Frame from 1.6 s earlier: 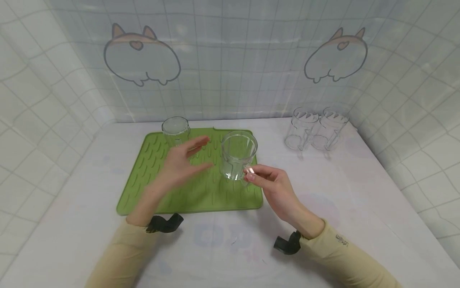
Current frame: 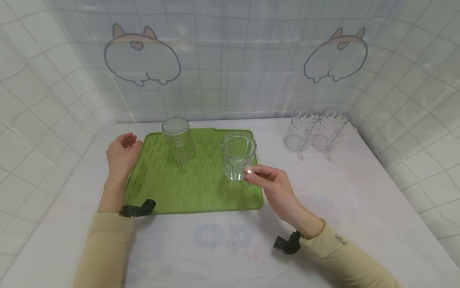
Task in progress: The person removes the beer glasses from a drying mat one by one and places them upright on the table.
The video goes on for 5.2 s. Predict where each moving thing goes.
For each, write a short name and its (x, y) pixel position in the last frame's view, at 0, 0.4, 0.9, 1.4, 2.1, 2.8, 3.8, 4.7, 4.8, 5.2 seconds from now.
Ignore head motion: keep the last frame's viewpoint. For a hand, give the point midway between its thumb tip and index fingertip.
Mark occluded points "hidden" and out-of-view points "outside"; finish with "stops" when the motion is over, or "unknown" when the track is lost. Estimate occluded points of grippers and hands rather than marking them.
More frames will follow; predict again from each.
clear glass beer mug: (238, 158) (241, 155) (245, 151) (253, 149) (268, 153) (293, 157) (327, 156) (343, 156) (344, 156) (347, 155)
left hand: (125, 137) (127, 149) (130, 152) stops
right hand: (240, 176) (241, 174) (245, 170) (253, 166) (268, 167) (295, 169) (330, 167) (349, 164) (350, 164) (354, 163)

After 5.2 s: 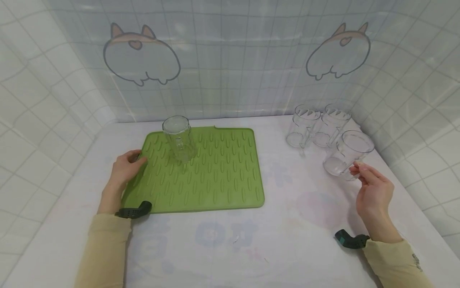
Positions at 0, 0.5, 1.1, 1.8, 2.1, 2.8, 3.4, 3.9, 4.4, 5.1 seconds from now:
right hand: (356, 162) (358, 161) (355, 160) (358, 161) (367, 161) (343, 163) (294, 162) (261, 161) (236, 160) (200, 155)

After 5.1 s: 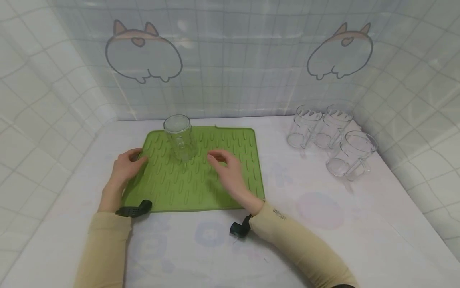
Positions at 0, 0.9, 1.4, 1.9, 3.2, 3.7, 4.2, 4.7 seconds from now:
clear glass beer mug: (180, 138) (180, 138) (181, 138) (179, 141) (181, 146) (185, 148) (193, 150) (202, 153)
right hand: (200, 154) (180, 148) (174, 151) (175, 152) (175, 156) (180, 159) (190, 162) (199, 163)

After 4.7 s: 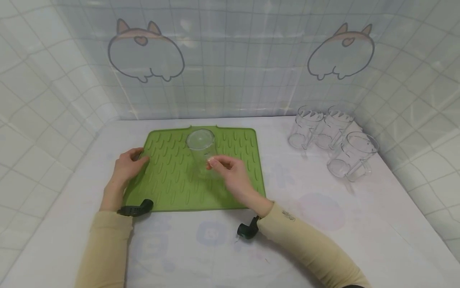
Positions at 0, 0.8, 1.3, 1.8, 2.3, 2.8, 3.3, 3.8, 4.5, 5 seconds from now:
clear glass beer mug: (203, 152) (224, 155) (234, 154) (246, 151) (258, 148) (259, 147) (258, 147) (257, 146) (255, 146) (254, 148)
right hand: (201, 162) (223, 164) (235, 164) (247, 161) (257, 157) (257, 158) (255, 161) (254, 163) (250, 167) (248, 170)

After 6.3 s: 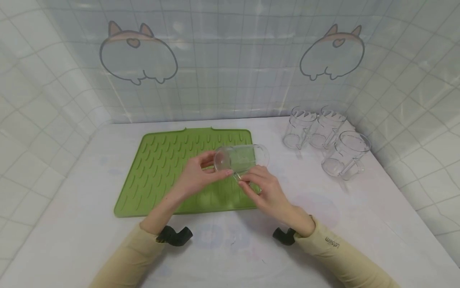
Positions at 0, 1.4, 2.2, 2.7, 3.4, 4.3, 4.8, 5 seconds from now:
clear glass beer mug: (241, 159) (237, 157) (231, 148) (230, 145) (233, 144) (237, 148) (237, 151) (237, 152)
left hand: (220, 163) (215, 161) (208, 155) (205, 152) (207, 154) (218, 166) (221, 172) (221, 174)
right hand: (232, 185) (234, 182) (249, 163) (249, 161) (250, 163) (255, 157) (252, 159) (251, 161)

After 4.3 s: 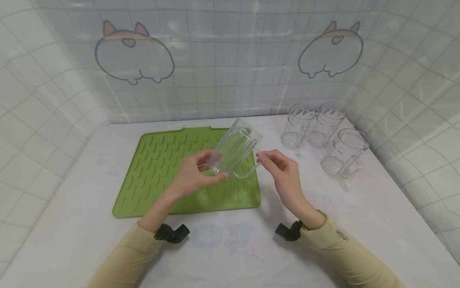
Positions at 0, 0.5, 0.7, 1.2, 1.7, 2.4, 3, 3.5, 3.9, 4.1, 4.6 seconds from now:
clear glass beer mug: (234, 148) (234, 151) (235, 152) (235, 155) (234, 157) (236, 153) (244, 151) (250, 152) (256, 154) (259, 154) (269, 153)
left hand: (216, 166) (219, 172) (219, 174) (221, 177) (221, 177) (209, 168) (181, 156) (150, 149) (138, 150) stops
right hand: (253, 156) (250, 159) (249, 160) (245, 167) (242, 170) (243, 167) (247, 165) (255, 166) (260, 167) (263, 167) (273, 167)

